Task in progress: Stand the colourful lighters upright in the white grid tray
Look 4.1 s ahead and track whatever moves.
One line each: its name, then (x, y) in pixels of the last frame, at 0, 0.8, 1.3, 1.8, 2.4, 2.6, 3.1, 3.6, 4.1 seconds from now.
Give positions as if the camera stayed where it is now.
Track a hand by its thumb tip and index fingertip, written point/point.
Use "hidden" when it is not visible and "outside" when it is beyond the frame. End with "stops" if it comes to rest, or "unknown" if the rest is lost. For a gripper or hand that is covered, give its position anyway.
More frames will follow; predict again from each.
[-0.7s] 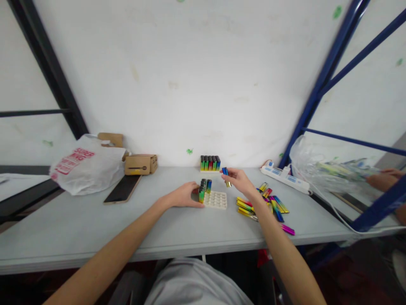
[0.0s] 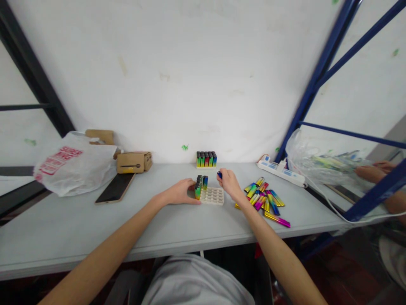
blue and gold lighter: (220, 176) (213, 185) (206, 186) stops
silver and gold lighter: hidden hidden hidden hidden hidden hidden (257, 179) (254, 167) (227, 172)
right hand: (218, 169)/(221, 181) (208, 179)/(212, 180) (205, 184)/(209, 187) (204, 188)/(210, 190) (247, 185)/(249, 177) (257, 180)/(259, 175) (254, 180)/(254, 178) (253, 162)/(255, 159) (223, 167)/(222, 165)

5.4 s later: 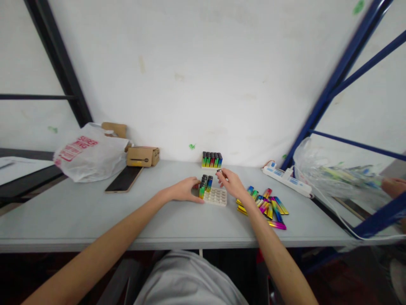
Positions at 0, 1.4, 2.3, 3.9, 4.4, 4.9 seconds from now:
silver and gold lighter: (220, 176) (208, 185) (208, 186) (208, 186) (208, 186) hidden
blue and gold lighter: (249, 191) (249, 191) (239, 175) (229, 175) (213, 187) (209, 188)
right hand: (215, 173)/(219, 180) (209, 188)/(214, 190) (235, 170)/(232, 172) (228, 165)/(224, 179) (211, 182)/(214, 185) (209, 189)/(214, 193)

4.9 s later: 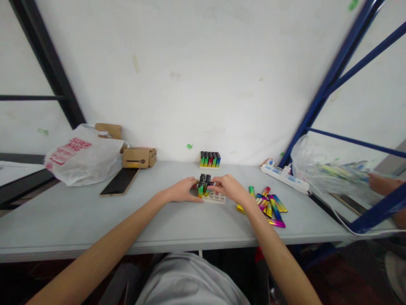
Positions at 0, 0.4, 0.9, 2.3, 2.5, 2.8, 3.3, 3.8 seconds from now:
green and gold lighter: (251, 191) (251, 191) (253, 193) (229, 173) (227, 175) (225, 174) (213, 190) (206, 193)
right hand: (208, 189)/(213, 192) (233, 180)/(236, 181) (248, 189)/(251, 184) (226, 163)/(228, 176) (224, 164)/(226, 178) (222, 165)/(221, 177) (209, 184)/(215, 188) (207, 192)/(211, 193)

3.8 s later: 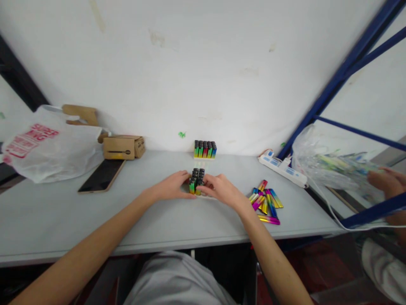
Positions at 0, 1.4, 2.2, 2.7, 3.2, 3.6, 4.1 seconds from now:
red and gold lighter: (262, 185) (254, 169) (241, 167) (228, 165) (218, 168) (209, 173) (205, 178)
right hand: (199, 189)/(204, 190) (247, 168)/(249, 168) unknown

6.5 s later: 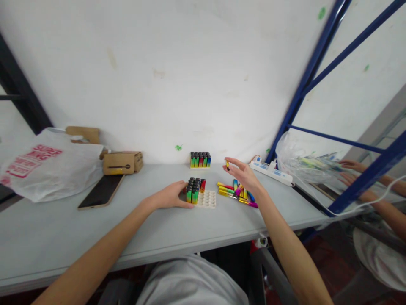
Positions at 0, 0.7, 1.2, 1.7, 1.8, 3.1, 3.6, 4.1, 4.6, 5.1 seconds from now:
silver and gold lighter: (227, 165) (221, 170) (223, 174) (216, 175) (214, 184) (202, 188) stops
green and gold lighter: (225, 189) (225, 189) (225, 189) (225, 189) (225, 189) (224, 188) (223, 176) (221, 176) (219, 176) (214, 186)
right hand: (228, 169)/(225, 162) (218, 169)/(217, 172) (218, 170)/(225, 179) (213, 173)/(215, 181) (211, 178)/(219, 186) (225, 191)/(224, 186) (221, 175)/(219, 177) (216, 165)/(217, 176) (213, 175)/(218, 181) (207, 180)/(216, 186)

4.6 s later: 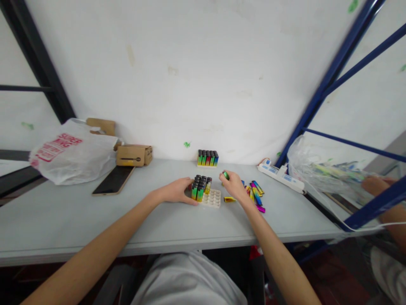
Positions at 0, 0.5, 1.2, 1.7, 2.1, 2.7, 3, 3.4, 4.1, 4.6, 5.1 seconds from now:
green and gold lighter: (226, 176) (220, 185) (208, 189) (207, 190) (207, 190) (207, 190) (207, 190) (207, 190) (207, 190) hidden hidden
red and gold lighter: hidden hidden hidden (230, 184) (228, 173) (227, 176) (225, 174) (223, 176) (212, 189) (207, 193) (206, 193)
right hand: (220, 174)/(225, 181) (214, 178)/(223, 186) (207, 191)/(212, 196) (231, 189)/(230, 185) (229, 173)/(228, 177) (224, 165)/(222, 171) (223, 161)/(225, 177) (221, 165)/(223, 179) (211, 189)/(212, 189) (206, 193)/(210, 194) (238, 199)/(235, 194)

